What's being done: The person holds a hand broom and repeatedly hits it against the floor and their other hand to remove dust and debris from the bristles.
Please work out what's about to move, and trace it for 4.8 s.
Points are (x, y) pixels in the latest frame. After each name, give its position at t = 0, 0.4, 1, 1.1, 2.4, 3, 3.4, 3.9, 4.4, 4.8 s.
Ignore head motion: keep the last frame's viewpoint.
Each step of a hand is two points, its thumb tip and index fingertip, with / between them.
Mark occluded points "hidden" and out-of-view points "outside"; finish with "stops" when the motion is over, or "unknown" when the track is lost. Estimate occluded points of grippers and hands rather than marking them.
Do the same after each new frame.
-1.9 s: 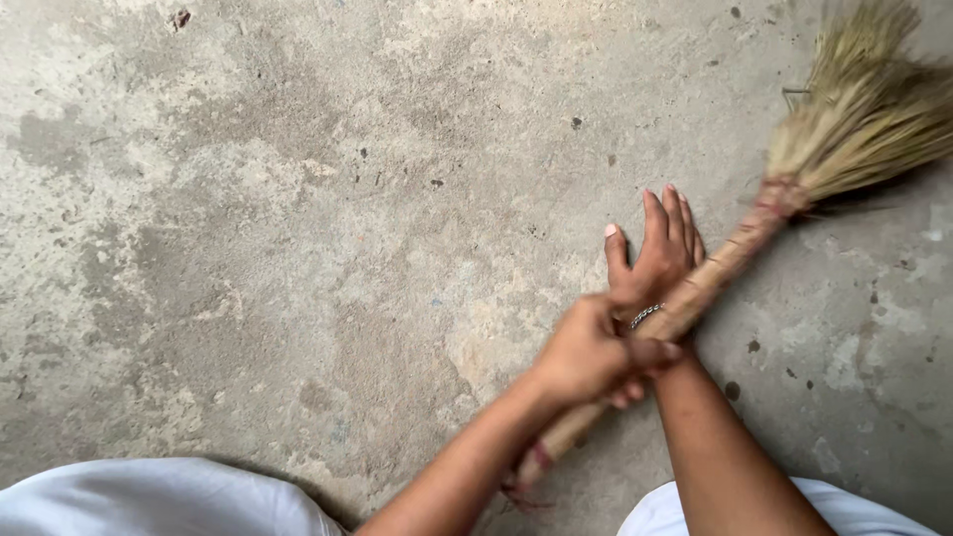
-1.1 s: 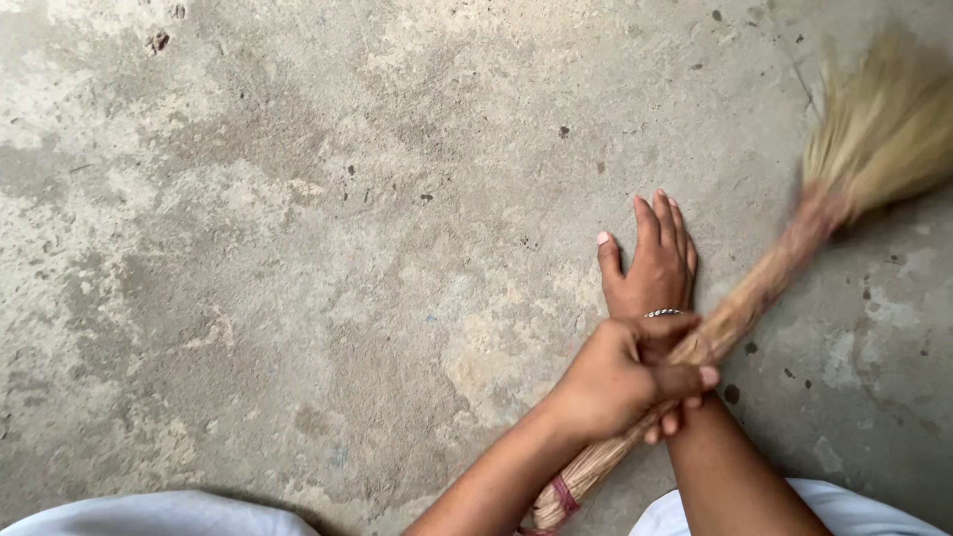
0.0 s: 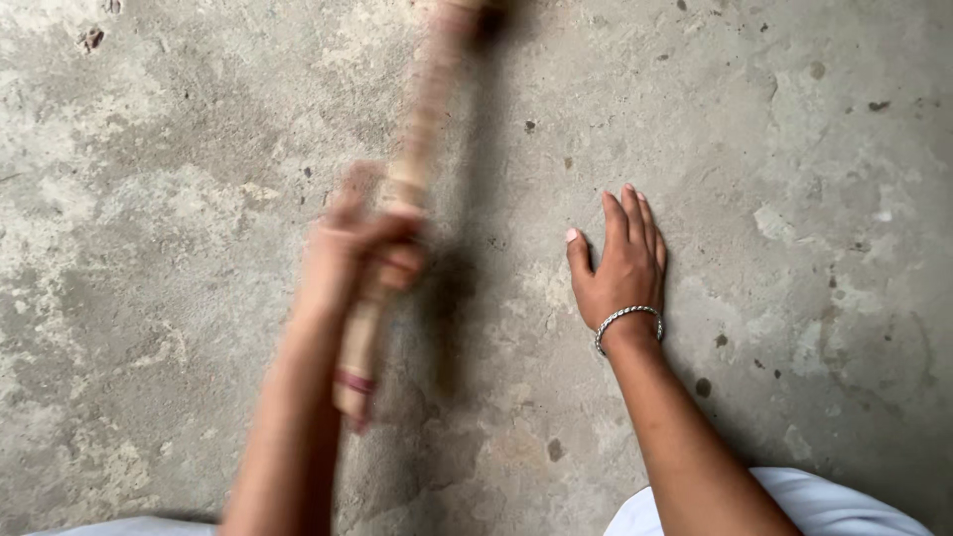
straw hand broom: (423, 119) (551, 130) (217, 117) (330, 111) (532, 156) (737, 263) (250, 110) (702, 260) (374, 123) (569, 166)
left hand: (422, 215)/(411, 216) (541, 266)/(540, 269) (305, 212)/(236, 172) (400, 220)/(376, 187) (491, 276)/(439, 189) (676, 395)/(647, 278) (335, 196)/(262, 158) (670, 365)/(641, 281) (433, 206)/(408, 180) (526, 258)/(523, 247)

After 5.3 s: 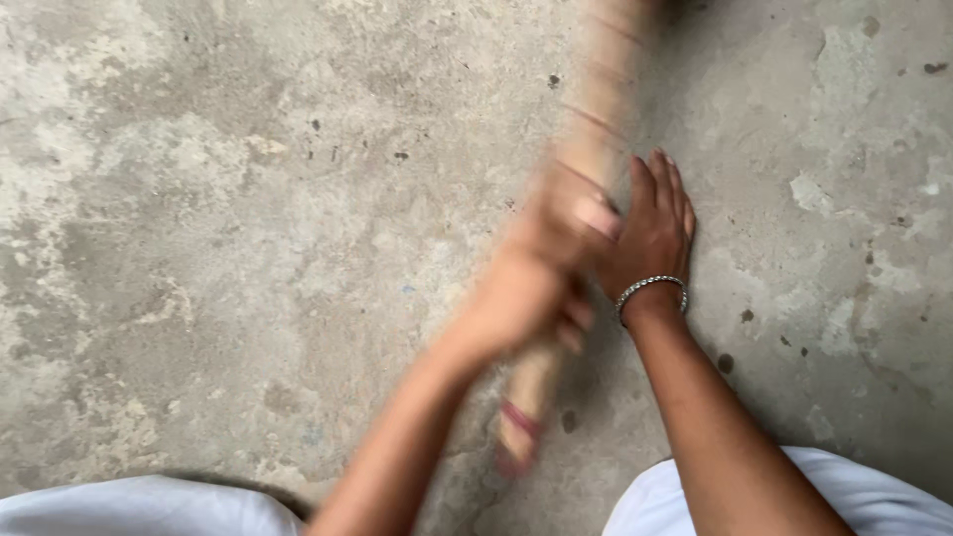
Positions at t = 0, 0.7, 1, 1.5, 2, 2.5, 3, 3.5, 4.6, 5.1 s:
straw hand broom: (599, 107) (335, 53) (759, 246) (335, 65) (495, 73) (688, 95) (261, 62) (720, 211) (361, 0) (835, 78)
left hand: (574, 242)/(550, 169) (407, 156)/(346, 111) (692, 353)/(686, 276) (419, 157)/(414, 152) (486, 206)/(435, 141) (645, 267)/(615, 198) (347, 147)/(293, 113) (661, 321)/(644, 234) (379, 138)/(381, 91) (446, 214)/(437, 152)
right hand: (587, 221)/(641, 158) (600, 207)/(638, 165) (602, 206)/(642, 162) (597, 207)/(636, 164) (598, 207)/(637, 163) (597, 202)/(639, 157) (600, 208)/(638, 166) (600, 203)/(638, 161) (600, 195)/(642, 150) (725, 158)/(800, 126)

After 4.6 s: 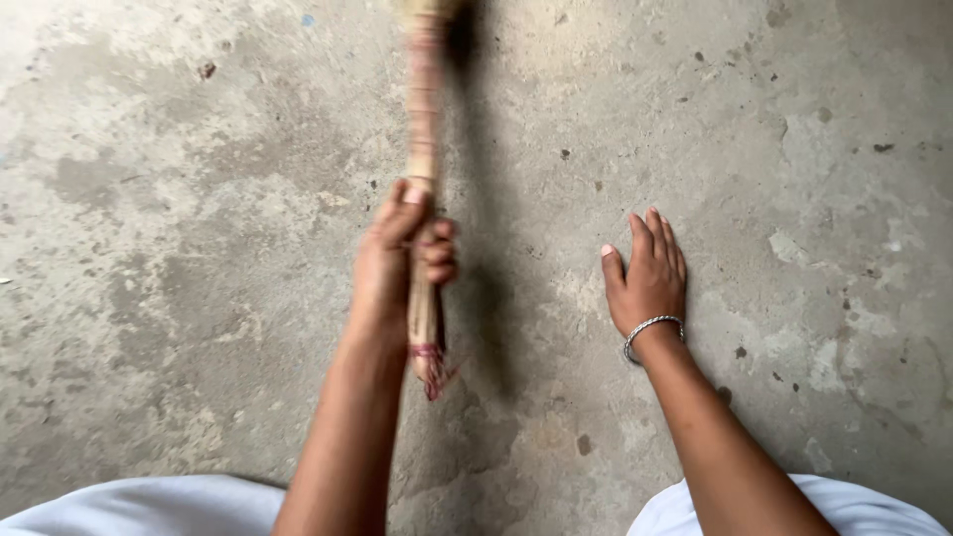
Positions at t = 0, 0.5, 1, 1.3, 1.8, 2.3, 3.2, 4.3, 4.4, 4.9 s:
straw hand broom: (424, 107) (782, 153) (369, 209) (710, 136) (328, 215) (712, 193) (604, 192) (267, 201) (276, 153) (712, 142)
left hand: (433, 199)/(432, 167) (480, 258)/(473, 211) (377, 297)/(342, 229) (394, 270)/(347, 208) (378, 279)/(345, 223) (382, 268)/(338, 207) (100, 131)/(156, 116) (126, 160)/(175, 144) (127, 160)/(173, 144) (159, 159)/(202, 144)
right hand: (606, 248)/(639, 212) (705, 214)/(764, 189) (388, 323)/(411, 220) (667, 203)/(709, 175) (343, 292)/(349, 300) (690, 193)/(641, 222) (571, 206)/(568, 245) (279, 265)/(299, 287) (317, 231)/(317, 246) (680, 143)/(657, 161)

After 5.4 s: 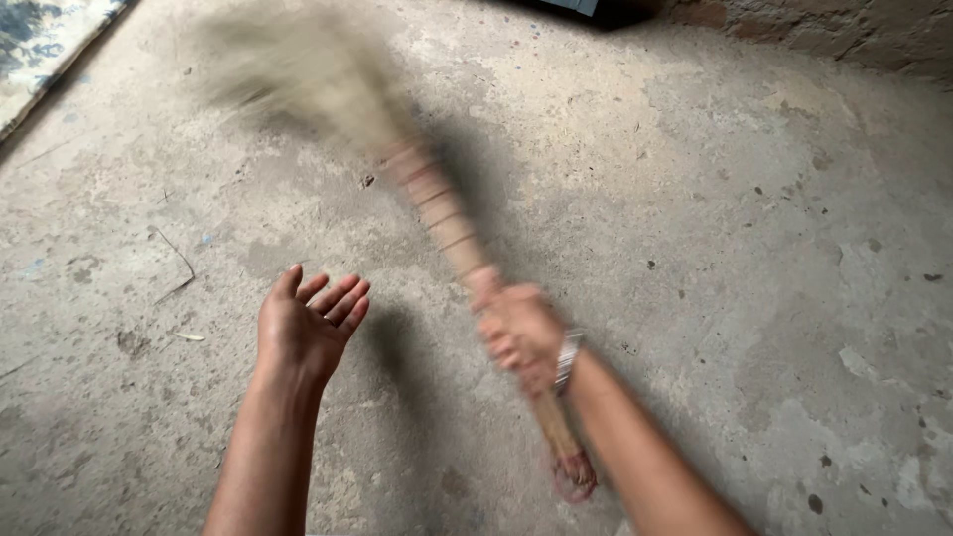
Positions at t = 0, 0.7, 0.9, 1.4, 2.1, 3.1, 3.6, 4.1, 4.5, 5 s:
straw hand broom: (447, 223) (423, 263) (626, 196) (499, 271) (678, 279) (432, 279) (730, 394) (571, 262) (562, 299) (788, 405)
left hand: (294, 275)/(326, 278) (301, 316)/(363, 257) (287, 315)/(334, 253) (329, 315)/(372, 262) (368, 307)/(412, 268) (457, 291)/(462, 286) (731, 421)/(733, 420) (598, 315)/(587, 296) (539, 313)/(546, 307) (762, 434)/(768, 430)
right hand: (482, 287)/(476, 311) (451, 292)/(446, 330) (638, 231)/(618, 261) (506, 317)/(490, 346) (670, 304)/(634, 323) (473, 328)/(466, 376) (617, 355)/(635, 310) (617, 346)/(642, 305) (616, 347)/(642, 308) (620, 354)/(644, 310)

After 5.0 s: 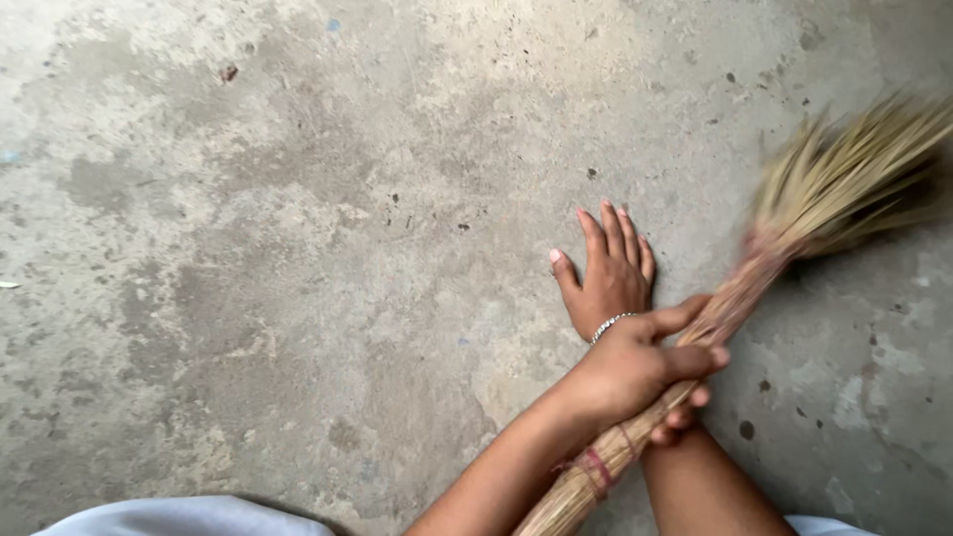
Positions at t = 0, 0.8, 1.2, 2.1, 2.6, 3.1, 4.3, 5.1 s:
straw hand broom: (724, 313) (708, 316) (362, 131) (537, 149) (330, 163) (627, 267) (492, 161) (552, 179)
left hand: (693, 345)/(699, 338) (695, 324)/(699, 319) (415, 175)/(418, 175) (530, 234)/(531, 239) (345, 192)/(336, 159) (635, 311)/(642, 311) (502, 214)/(503, 215) (558, 259)/(561, 264)

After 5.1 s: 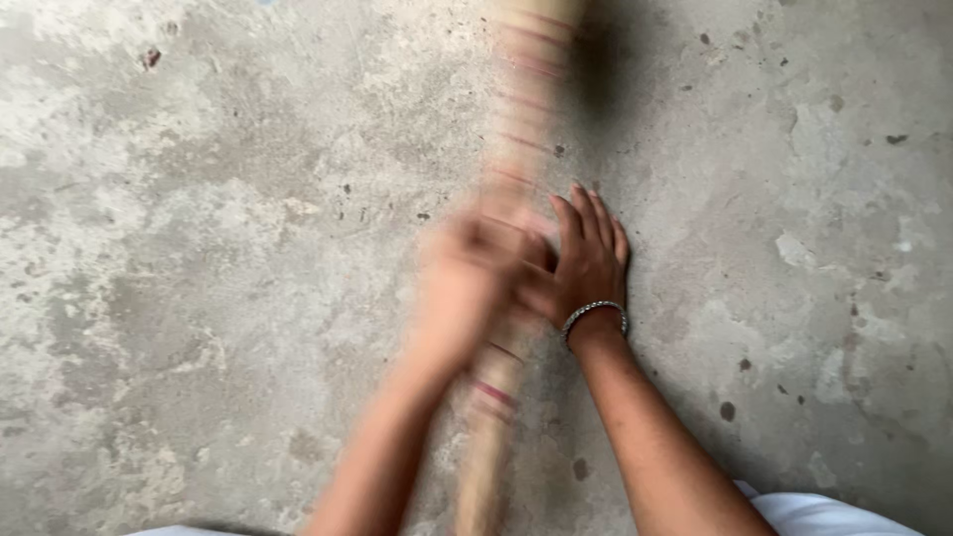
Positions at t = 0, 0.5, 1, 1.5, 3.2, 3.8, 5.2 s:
straw hand broom: (517, 149) (284, 141) (639, 278) (524, 135) (677, 215) (232, 201) (594, 180)
left hand: (527, 238)/(532, 242) (302, 157)/(312, 137) (616, 313)/(628, 306) (512, 238)/(535, 265) (606, 283)/(612, 223) (274, 240)/(256, 213) (553, 250)/(582, 174)
right hand: (536, 238)/(555, 195) (536, 238)/(558, 196) (533, 243)/(559, 196) (532, 241)/(559, 195) (530, 243)/(551, 200) (633, 271)/(632, 251) (568, 235)/(612, 184)

